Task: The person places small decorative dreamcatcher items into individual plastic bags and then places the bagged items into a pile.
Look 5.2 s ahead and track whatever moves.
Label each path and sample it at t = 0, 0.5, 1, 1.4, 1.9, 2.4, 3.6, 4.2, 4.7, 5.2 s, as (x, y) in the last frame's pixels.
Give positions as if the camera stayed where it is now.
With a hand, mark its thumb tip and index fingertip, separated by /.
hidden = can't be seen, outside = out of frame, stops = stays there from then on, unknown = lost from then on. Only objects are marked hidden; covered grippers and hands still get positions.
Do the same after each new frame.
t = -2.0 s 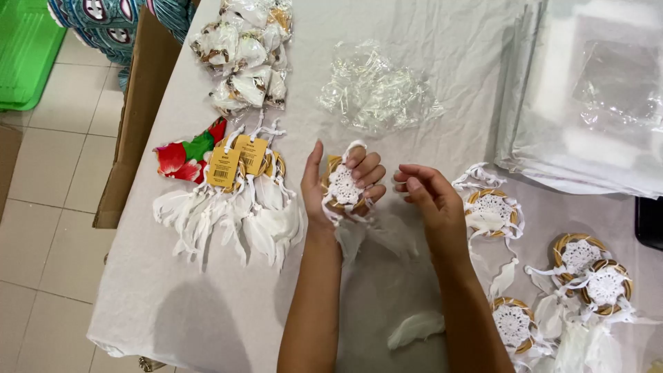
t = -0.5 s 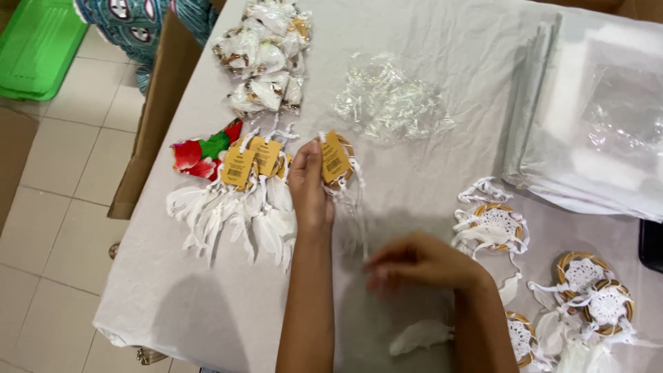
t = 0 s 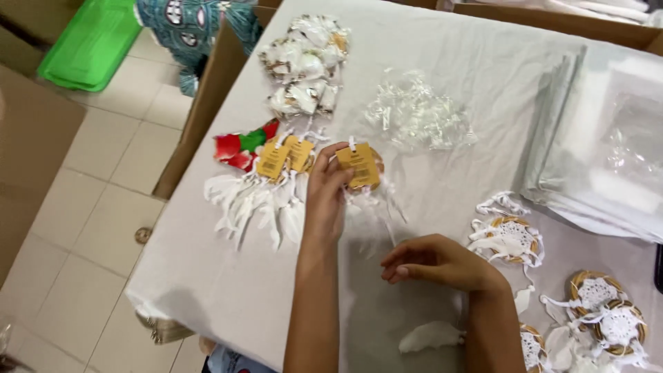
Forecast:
white feathered dreamcatcher with yellow tag: (359, 168) (301, 161) (296, 157) (296, 157) (293, 155) (293, 161) (301, 164) (297, 166) (298, 164) (323, 138)
left hand: (352, 172)/(344, 145) (285, 162)/(294, 134) (320, 237)/(312, 216) (393, 296)/(375, 258) (308, 160)/(277, 144) (314, 168)/(271, 155) (325, 169)/(283, 163) (321, 178)/(279, 163) (324, 178)/(280, 161) (278, 186)/(264, 168)
right hand: (397, 272)/(384, 267) (405, 255)/(392, 248) (397, 258)/(390, 257) (396, 232)/(403, 249) (425, 202)/(424, 234) (429, 201)/(427, 230) (421, 204)/(436, 229) (410, 209)/(431, 235) (343, 141)/(341, 141) (340, 124)/(345, 121)

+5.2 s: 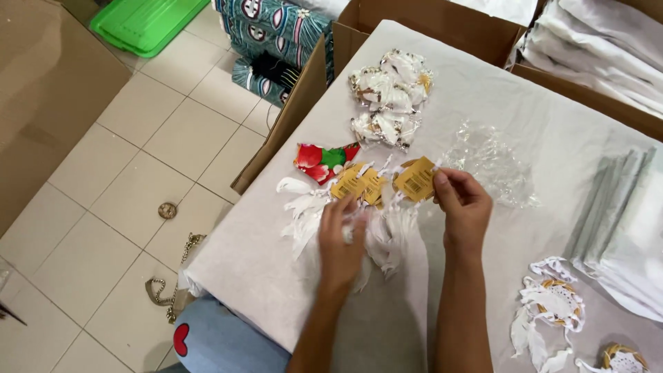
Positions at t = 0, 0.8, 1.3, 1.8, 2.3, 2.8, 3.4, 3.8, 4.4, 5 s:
white feathered dreamcatcher with yellow tag: (414, 181) (380, 221) (387, 225) (373, 222) (375, 230) (387, 210) (368, 202) (381, 199) (381, 204) (397, 195)
left hand: (368, 217)/(355, 196) (370, 176)/(395, 181) (378, 200)/(386, 191) (373, 208)/(385, 211) (376, 224)/(377, 225) (384, 216)/(378, 221) (366, 219)/(344, 196) (383, 223)/(355, 196) (372, 223)/(369, 201) (359, 222)/(362, 220)
right hand: (437, 174)/(439, 171) (400, 227)/(397, 222) (404, 218)/(403, 209) (382, 211)/(388, 208) (377, 219)/(372, 200) (389, 197)/(391, 188) (403, 187)/(400, 179) (384, 199)/(399, 208) (404, 195)/(399, 194) (413, 191)/(424, 187)

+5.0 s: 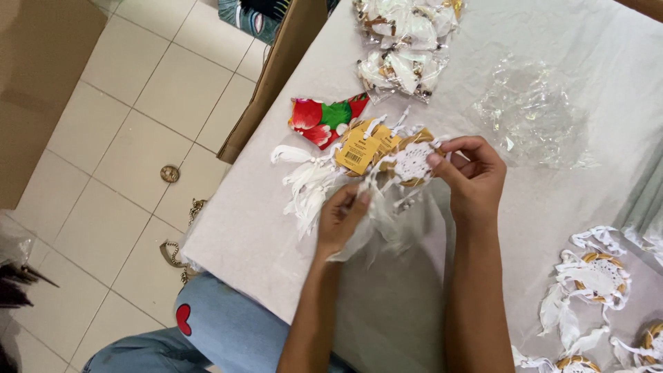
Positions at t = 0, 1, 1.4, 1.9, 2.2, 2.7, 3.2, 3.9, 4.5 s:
white feathered dreamcatcher with yellow tag: (412, 163) (417, 157) (402, 161) (400, 183) (406, 187) (407, 198) (406, 179) (432, 165) (410, 178)
left hand: (366, 196)/(370, 193) (406, 164)/(391, 155) (393, 169)/(379, 163) (388, 187)/(373, 178) (396, 193)/(381, 183) (396, 202)/(382, 191) (397, 184)/(383, 179) (391, 210)/(389, 207) (420, 197)/(405, 158)
right hand: (433, 158)/(447, 151) (450, 138)/(449, 131) (421, 154)/(436, 132) (460, 134)/(462, 135) (467, 130)/(464, 141) (461, 129)/(467, 156) (412, 167)/(435, 121) (447, 148)/(472, 118) (406, 167)/(422, 136)

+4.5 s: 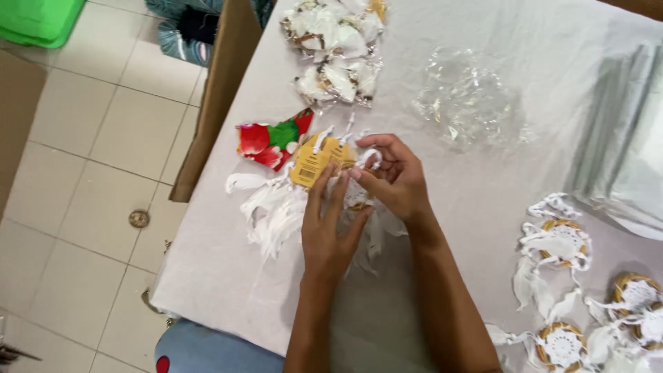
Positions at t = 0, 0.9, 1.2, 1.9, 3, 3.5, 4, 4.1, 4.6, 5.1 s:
white feathered dreamcatcher with yellow tag: (358, 188) (341, 195) (323, 197) (333, 184) (306, 185) (308, 176) (305, 185) (302, 180) (335, 189) (378, 166)
left hand: (371, 204)/(346, 171) (338, 200)/(305, 179) (321, 201)/(277, 182) (300, 213)/(292, 207) (304, 199)/(291, 198) (305, 197)/(300, 197) (298, 209)/(297, 179) (289, 201)/(286, 179) (309, 198)/(320, 192) (318, 213)/(321, 233)
right hand: (353, 176)/(364, 143) (355, 165)/(355, 165) (375, 148)/(368, 144) (345, 175)/(352, 165) (325, 192)/(329, 182) (326, 180)/(328, 173) (305, 209)/(300, 188) (304, 207)/(289, 202) (336, 175)/(343, 173) (386, 144)/(389, 154)

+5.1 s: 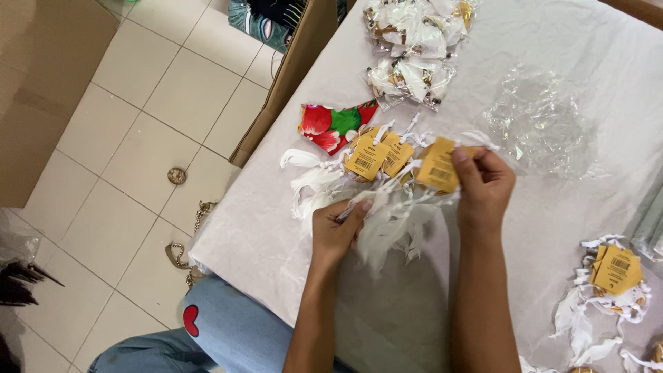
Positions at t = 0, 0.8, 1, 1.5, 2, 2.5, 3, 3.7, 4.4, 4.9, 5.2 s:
white feathered dreamcatcher with yellow tag: (439, 168) (399, 253) (395, 262) (392, 223) (399, 228) (408, 234) (457, 207) (444, 197) (441, 197) (473, 177) (507, 171)
small clear plastic bag: hidden hidden hidden hidden hidden hidden hidden (530, 129) (564, 140) (420, 138) (412, 139)
left hand: (368, 202)/(366, 222) (356, 172)/(417, 178) (375, 178)/(408, 169) (356, 187)/(398, 188) (388, 198)/(421, 213) (404, 195)/(424, 219) (438, 170)/(406, 143) (529, 184)/(553, 149) (585, 146)/(603, 138) (404, 147)/(385, 137) (406, 146)/(387, 130)
right hand: (453, 148)/(454, 159) (430, 264)/(405, 253) (427, 266)/(401, 259) (404, 216)/(417, 203) (419, 197)/(411, 182) (413, 223)/(406, 205) (456, 199)/(457, 185) (466, 193)/(467, 182) (455, 188)/(458, 173) (481, 170)/(488, 160) (521, 164)/(524, 157)

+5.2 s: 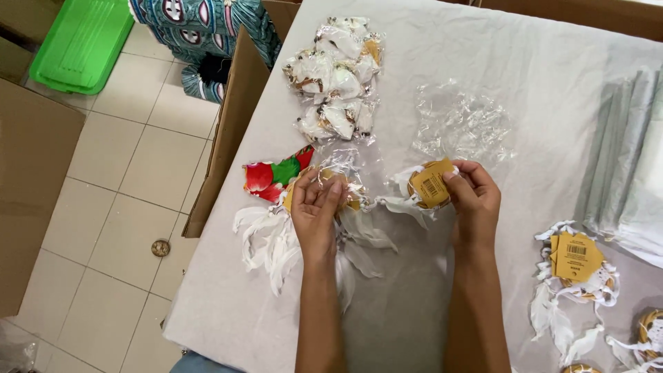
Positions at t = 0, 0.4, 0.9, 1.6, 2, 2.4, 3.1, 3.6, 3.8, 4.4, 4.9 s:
white feathered dreamcatcher with yellow tag: (431, 184) (427, 179) (415, 191) (411, 190) (421, 170) stops
small clear plastic bag: (342, 174) (349, 179) (379, 192) (390, 192) (372, 196) (375, 187) (381, 193) (383, 202) (380, 198) (370, 190) (370, 184)
left hand: (336, 182)/(318, 170) (348, 188)/(339, 181) (362, 197)/(371, 198) (376, 199)/(376, 188) (368, 195)/(363, 178) (371, 197)/(361, 176) (383, 205)/(378, 180) (385, 211)/(383, 183) (373, 205)/(375, 193) (351, 191)/(340, 169) (340, 184)/(337, 166)
right hand: (447, 174)/(449, 165) (439, 170)/(429, 174) (419, 182)/(419, 187) (425, 174)/(416, 188) (429, 164)/(432, 167) (391, 192)/(408, 167) (385, 196)/(395, 180) (407, 180)/(405, 187) (413, 179)/(408, 188) (424, 172)/(410, 187) (386, 194)/(399, 184)

